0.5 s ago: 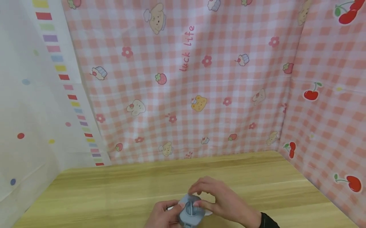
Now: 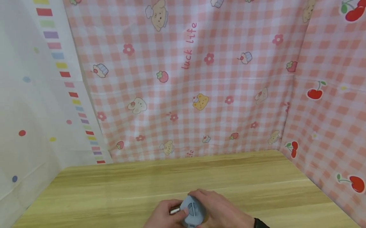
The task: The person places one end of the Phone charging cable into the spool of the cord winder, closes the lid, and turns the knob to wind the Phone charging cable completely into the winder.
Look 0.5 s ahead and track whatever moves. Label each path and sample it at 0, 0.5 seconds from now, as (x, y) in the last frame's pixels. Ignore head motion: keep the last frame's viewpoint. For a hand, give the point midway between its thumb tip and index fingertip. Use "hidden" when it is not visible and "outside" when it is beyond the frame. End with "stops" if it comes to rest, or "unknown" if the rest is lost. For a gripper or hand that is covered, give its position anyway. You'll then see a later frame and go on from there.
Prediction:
blue-gray round cord winder: (193, 211) (192, 219)
left hand: (189, 203) (185, 215)
right hand: (187, 206) (185, 215)

